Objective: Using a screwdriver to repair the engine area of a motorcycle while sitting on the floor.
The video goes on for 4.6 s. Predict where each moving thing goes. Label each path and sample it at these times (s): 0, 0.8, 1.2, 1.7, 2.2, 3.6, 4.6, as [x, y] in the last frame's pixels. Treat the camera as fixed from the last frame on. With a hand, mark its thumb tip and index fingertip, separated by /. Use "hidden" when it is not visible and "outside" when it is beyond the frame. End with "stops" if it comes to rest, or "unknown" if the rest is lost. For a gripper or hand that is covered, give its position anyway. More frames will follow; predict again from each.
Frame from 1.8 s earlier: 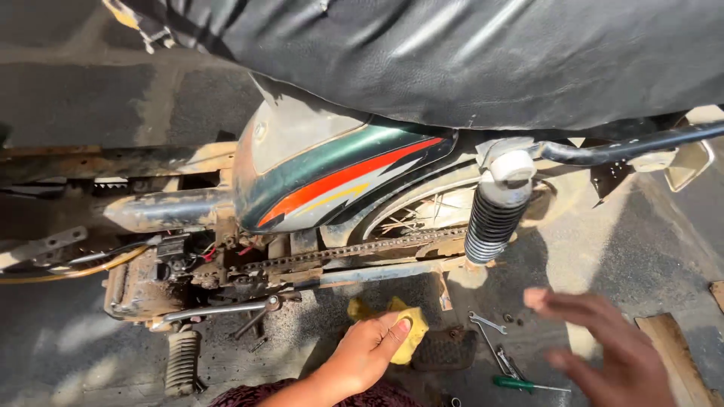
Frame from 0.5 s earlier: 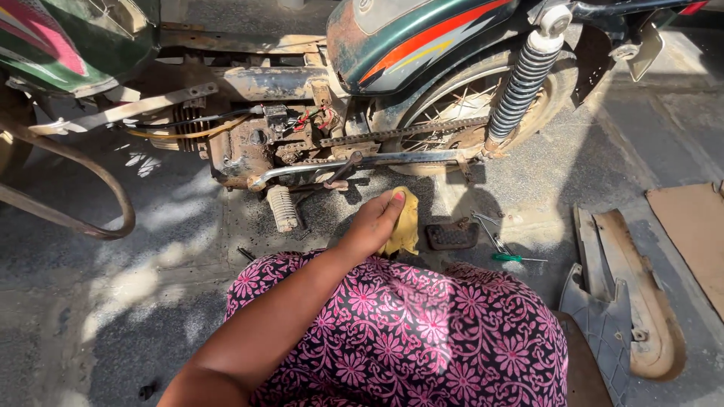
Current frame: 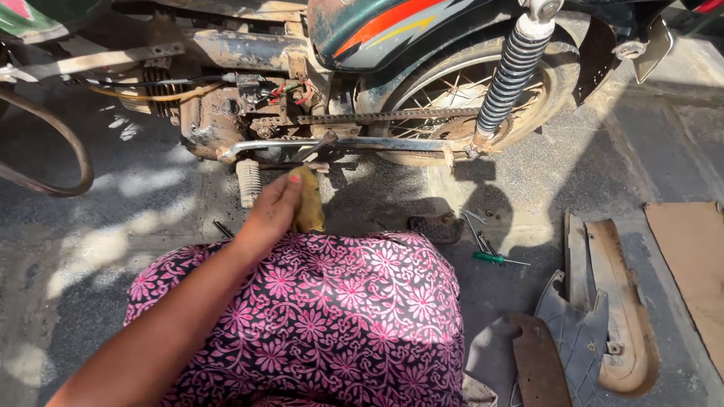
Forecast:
yellow cloth rag: [308, 201] [305, 191] [270, 185] [225, 176] [121, 172] [132, 179] [160, 155]
green-handled screwdriver: [500, 260] [478, 261] [481, 255] [452, 184] [168, 123] [166, 170] [239, 101]
left hand: [299, 179]/[313, 188] [281, 159]/[296, 169] [246, 157]/[262, 160] [164, 154]/[199, 146] [33, 162]/[77, 131] [99, 161]/[86, 148] [132, 150]/[126, 136]

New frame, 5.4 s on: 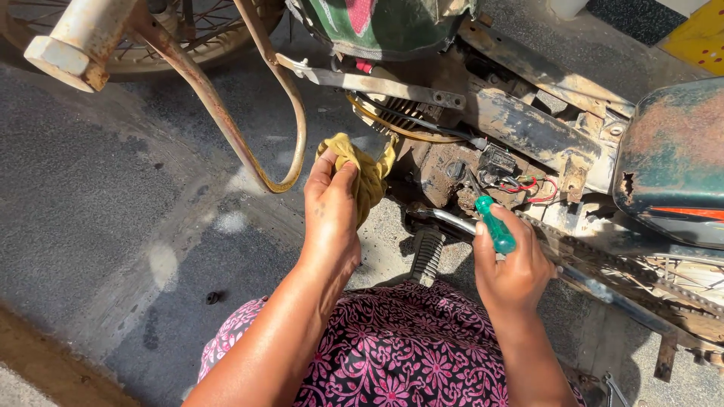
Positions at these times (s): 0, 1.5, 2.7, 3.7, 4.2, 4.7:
yellow cloth rag: [364, 175] [355, 166] [370, 200] [369, 179] [371, 196] [373, 192]
green-handled screwdriver: [485, 206] [515, 199] [484, 213] [434, 234] [452, 225] [453, 219]
right hand: [478, 223]/[497, 208] [524, 209]/[536, 196] [491, 224]/[502, 211] [417, 253]/[426, 234] [438, 238]/[449, 223] [435, 236]/[448, 222]

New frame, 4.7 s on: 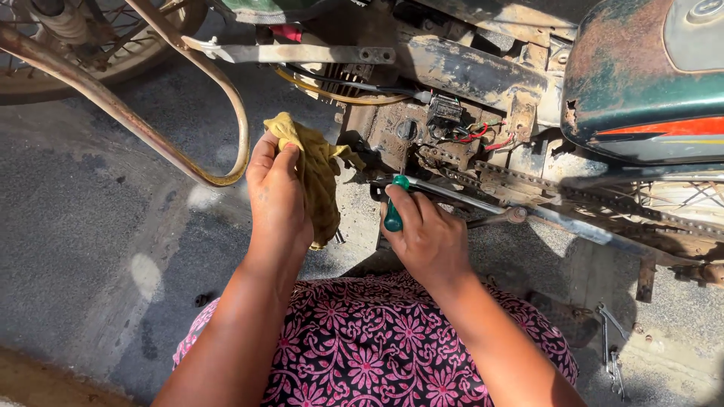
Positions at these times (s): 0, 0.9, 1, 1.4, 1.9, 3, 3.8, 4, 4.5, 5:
yellow cloth rag: [317, 175] [326, 181] [325, 178] [329, 184] [333, 178] [335, 183] [333, 189] [320, 168] [322, 163] [316, 183]
green-handled screwdriver: [399, 187] [406, 178] [407, 179] [409, 179] [413, 175] [446, 167] [441, 169] [440, 169] [434, 167] [422, 163]
left hand: [292, 143]/[297, 125] [298, 144]/[305, 126] [297, 142]/[303, 125] [298, 144]/[304, 126] [307, 141]/[313, 123] [307, 142]/[310, 122] [303, 144]/[308, 126] [299, 141]/[300, 119] [298, 140]/[301, 120] [289, 147]/[288, 124]
right hand: [386, 208]/[395, 190] [390, 218]/[400, 178] [391, 225]/[400, 178] [394, 229]/[401, 177] [399, 219]/[405, 175] [449, 181]/[453, 165] [448, 184]/[454, 168] [444, 182]/[449, 168] [431, 181]/[437, 168] [421, 179]/[427, 163]

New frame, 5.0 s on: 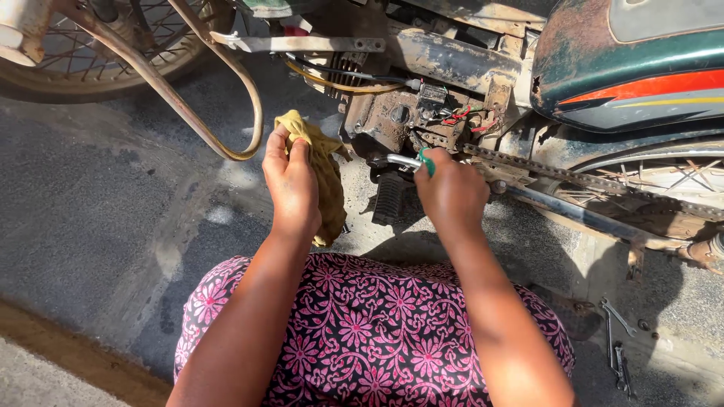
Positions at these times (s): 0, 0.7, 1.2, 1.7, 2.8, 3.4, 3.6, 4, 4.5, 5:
yellow cloth rag: [325, 172] [330, 163] [319, 140] [315, 138] [323, 146] [320, 139] [321, 138] [321, 142] [329, 146] [329, 145]
green-handled screwdriver: [423, 156] [435, 153] [443, 150] [437, 154] [435, 159] [437, 160] [444, 158] [440, 154] [444, 164] [456, 158]
right hand: [422, 171]/[427, 156] [439, 162]/[444, 150] [444, 157]/[449, 148] [441, 159]/[446, 153] [439, 166]/[444, 157] [442, 165]/[447, 155] [451, 167]/[454, 159] [447, 157]/[453, 150] [451, 168]/[453, 164] [466, 160]/[464, 151]

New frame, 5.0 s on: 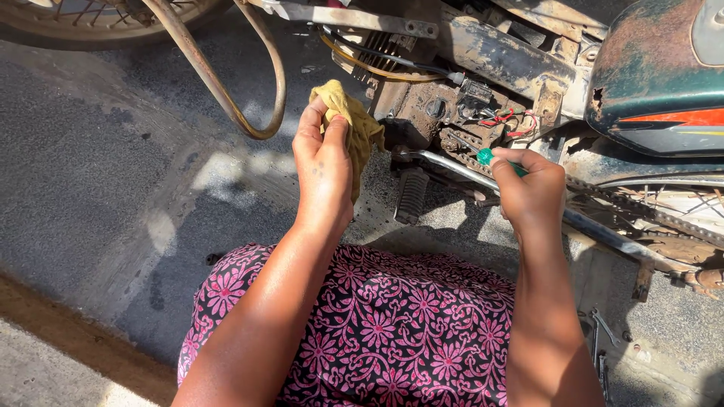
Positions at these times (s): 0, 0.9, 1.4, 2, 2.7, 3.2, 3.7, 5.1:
yellow cloth rag: [359, 129] [384, 158] [356, 134] [334, 146] [335, 151] [314, 121] [330, 128] [371, 141]
green-handled screwdriver: [485, 157] [433, 146] [411, 172] [462, 159] [501, 161] [480, 150] [494, 144] [452, 149]
left hand: [339, 115]/[338, 93] [361, 122]/[368, 101] [344, 114]/[338, 91] [293, 96]/[305, 81] [273, 94]/[306, 93] [322, 122]/[301, 98] [332, 120]/[303, 86] [363, 123]/[361, 99]
right hand: [496, 161]/[494, 151] [467, 169]/[456, 156] [425, 207]/[425, 185] [476, 195]/[474, 176] [510, 166]/[516, 158] [486, 160]/[491, 147] [504, 149]/[510, 138] [445, 164]/[459, 148]

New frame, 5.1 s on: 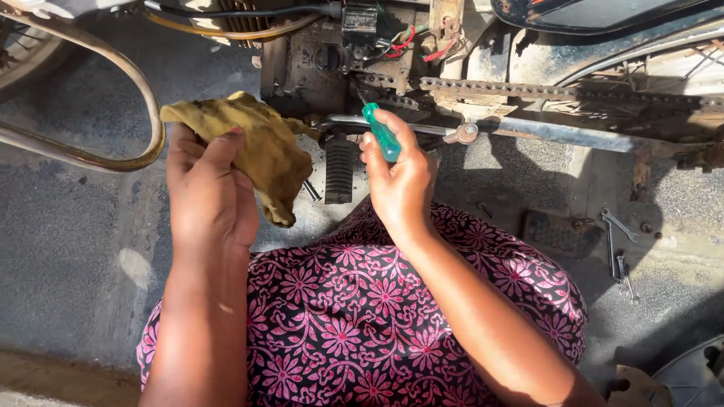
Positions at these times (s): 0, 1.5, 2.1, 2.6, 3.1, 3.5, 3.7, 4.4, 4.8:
yellow cloth rag: [258, 147] [260, 146] [262, 147] [259, 148] [256, 148] [248, 148] [244, 150] [246, 152] [235, 154]
green-handled screwdriver: [372, 115] [386, 117] [388, 122] [389, 119] [390, 119] [397, 115] [399, 111] [392, 104] [399, 96]
left hand: [237, 131]/[222, 102] [232, 131]/[213, 101] [234, 131]/[214, 102] [233, 129]/[215, 101] [234, 133]/[212, 103] [224, 135]/[203, 101] [219, 132]/[193, 97] [219, 130]/[195, 101] [211, 131]/[183, 99]
right hand: [370, 136]/[380, 111] [386, 139]/[392, 117] [391, 142]/[397, 121] [393, 132]/[398, 114] [394, 135]/[398, 116] [404, 128]/[409, 108] [406, 124]/[413, 106] [397, 115]/[405, 99] [407, 92]/[409, 86]

